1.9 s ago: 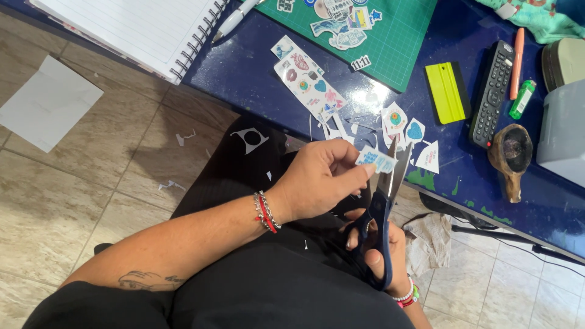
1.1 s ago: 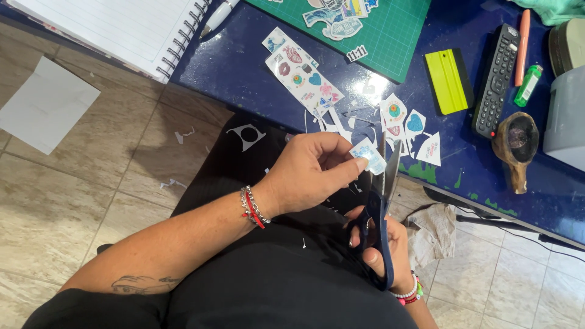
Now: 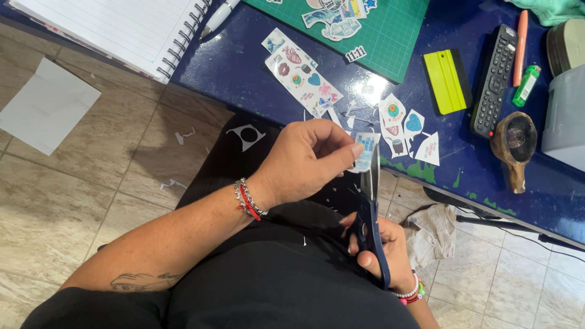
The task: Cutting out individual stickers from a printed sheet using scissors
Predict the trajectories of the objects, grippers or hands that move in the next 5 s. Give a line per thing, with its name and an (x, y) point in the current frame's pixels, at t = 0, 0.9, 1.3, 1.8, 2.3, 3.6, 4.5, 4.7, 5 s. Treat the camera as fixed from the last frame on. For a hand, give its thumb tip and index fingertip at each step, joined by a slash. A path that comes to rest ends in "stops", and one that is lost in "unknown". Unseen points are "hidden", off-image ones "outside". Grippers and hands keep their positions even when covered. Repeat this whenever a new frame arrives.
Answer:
blue-lettered sticker: (365, 152) (369, 159) (366, 157) (367, 165) (372, 164) (371, 172) (363, 157) (363, 160) (368, 166)
left hand: (359, 149)/(349, 157) (365, 161)/(355, 169) (360, 154)/(350, 164) (362, 163)/(350, 172) (367, 162)/(355, 169) (364, 170)/(354, 177) (360, 151)/(353, 158) (361, 156)/(350, 162) (364, 164)/(354, 171)
right hand: (363, 258)/(347, 234) (367, 251)/(345, 216) (361, 252)/(342, 221) (366, 249)/(342, 215) (367, 247)/(346, 216) (369, 250)/(348, 215) (362, 253)/(345, 224) (364, 254)/(342, 220) (367, 252)/(343, 213)

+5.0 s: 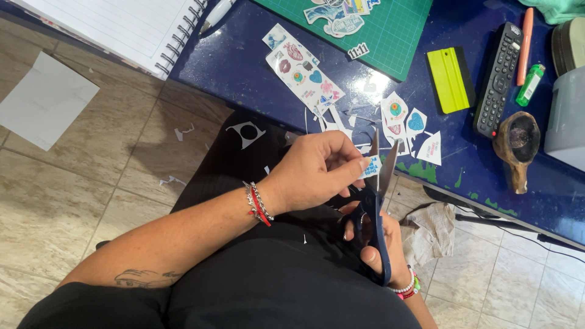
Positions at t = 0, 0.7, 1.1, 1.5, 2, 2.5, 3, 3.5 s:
blue-lettered sticker: (370, 166) (370, 162) (359, 157) (356, 167) (357, 162) (359, 160) (377, 171) (381, 173)
left hand: (366, 164)/(356, 171) (366, 153)/(362, 161) (367, 168)/(365, 154) (363, 174)/(362, 169) (363, 171)/(360, 159) (364, 157)/(358, 163) (372, 178)/(365, 183) (376, 180)/(366, 188)

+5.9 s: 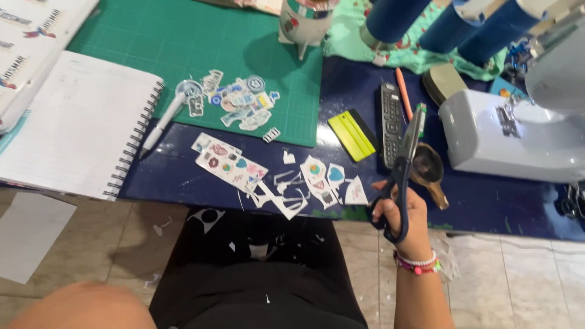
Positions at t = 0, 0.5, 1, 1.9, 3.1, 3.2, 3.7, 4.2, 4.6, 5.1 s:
navy-handled scissors: (402, 169) (407, 169) (405, 169) (412, 187) (332, 268) stops
round sticker with teal and orange design: (314, 168) (314, 168) (314, 168) (311, 180) (323, 224) (324, 227) (324, 233) (323, 234) (320, 235) (315, 234)
left hand: outside (268, 153)/(258, 157) (357, 175)/(332, 189) (309, 185)/(315, 167) (328, 226)/(320, 220) (329, 230)/(320, 222) (328, 233)/(320, 233) (325, 234)/(320, 237) (324, 238)/(317, 234) (321, 238)/(313, 235)
right hand: (385, 197)/(378, 187) (388, 198)/(380, 188) (385, 198)/(382, 201) (393, 217)/(386, 217) (321, 322)/(302, 265) (321, 324)/(302, 267) (327, 320)/(306, 275) (328, 318)/(307, 276) (328, 320)/(309, 281) (333, 316)/(313, 288)

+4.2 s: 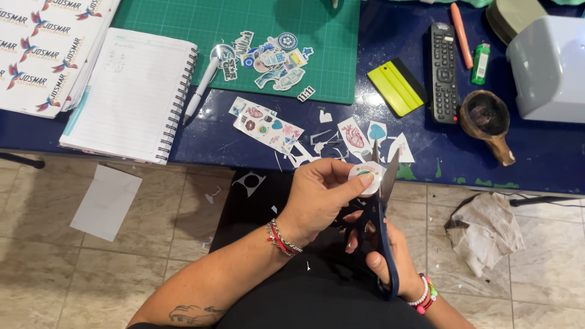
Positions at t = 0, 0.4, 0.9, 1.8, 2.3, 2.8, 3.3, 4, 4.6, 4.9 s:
round sticker with teal and orange design: (367, 178) (363, 179) (359, 178) (358, 167) (361, 173) (357, 174) (350, 175) (344, 174) (343, 172) (345, 180)
left hand: (368, 176)/(363, 180) (367, 181)/(360, 177) (364, 181)/(356, 178) (362, 181)/(354, 156) (359, 181)/(356, 164) (353, 183)/(352, 162) (345, 182)/(348, 164) (338, 176)/(345, 161) (348, 175)/(331, 146) (351, 185)/(337, 153)
right hand: (371, 256)/(350, 221) (372, 258)/(351, 226) (376, 256)/(356, 233) (373, 252)/(364, 228) (371, 248)/(350, 218) (371, 250)/(354, 227) (372, 253)/(358, 233) (373, 254)/(361, 236) (365, 253)/(351, 232) (367, 253)/(352, 229)

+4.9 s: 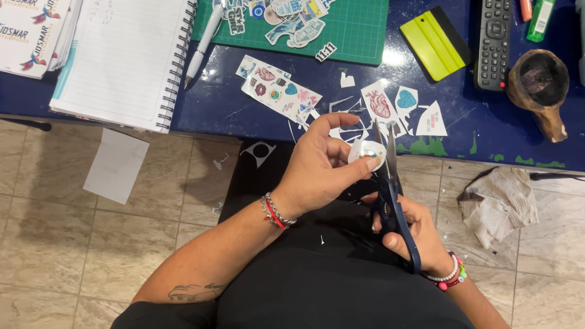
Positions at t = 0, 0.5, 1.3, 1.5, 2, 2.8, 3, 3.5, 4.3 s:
navy-handled scissors: (389, 190) (390, 189) (391, 196) (393, 199) (396, 204) (434, 167) (465, 165) (375, 200) (372, 197)
round sticker with teal and orange design: (367, 156) (370, 159) (364, 165) (364, 166) (360, 169) (375, 199) (381, 185) (350, 163) (348, 169)
left hand: (375, 163)/(359, 124) (378, 163)/(360, 130) (369, 173)/(361, 134) (369, 174)/(361, 135) (366, 179)/(363, 138) (373, 212)/(386, 151) (378, 188)/(376, 179) (349, 163)/(352, 136) (347, 167)/(351, 153)
right hand: (387, 238)/(369, 208) (387, 236)/(366, 194) (392, 241)/(374, 214) (394, 242)/(375, 214) (401, 247)/(384, 224) (382, 205)/(392, 180) (386, 189)/(406, 165) (369, 255)/(356, 231) (368, 253)/(359, 236)

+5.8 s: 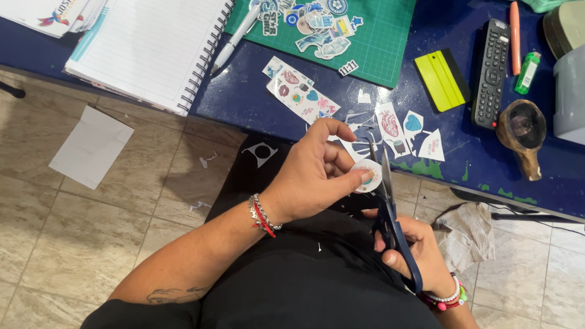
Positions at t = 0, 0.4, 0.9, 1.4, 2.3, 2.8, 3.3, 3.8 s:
navy-handled scissors: (388, 208) (389, 213) (391, 221) (391, 207) (395, 211) (398, 219) (402, 223) (399, 208)
round sticker with teal and orange design: (366, 175) (364, 179) (359, 186) (374, 162) (375, 179) (373, 181) (371, 184) (383, 161)
left hand: (367, 176)/(351, 143) (365, 179)/(353, 144) (361, 187)/(354, 149) (372, 168)/(366, 156) (376, 184)/(373, 176) (372, 188)/(370, 178) (371, 187)/(372, 179) (376, 171)/(374, 148)
right hand: (385, 254)/(380, 250) (390, 259)/(390, 255) (396, 265)/(395, 259) (376, 246)/(366, 220) (395, 254)/(379, 236) (399, 260)/(383, 239) (402, 264)/(385, 235) (388, 249)/(376, 225)

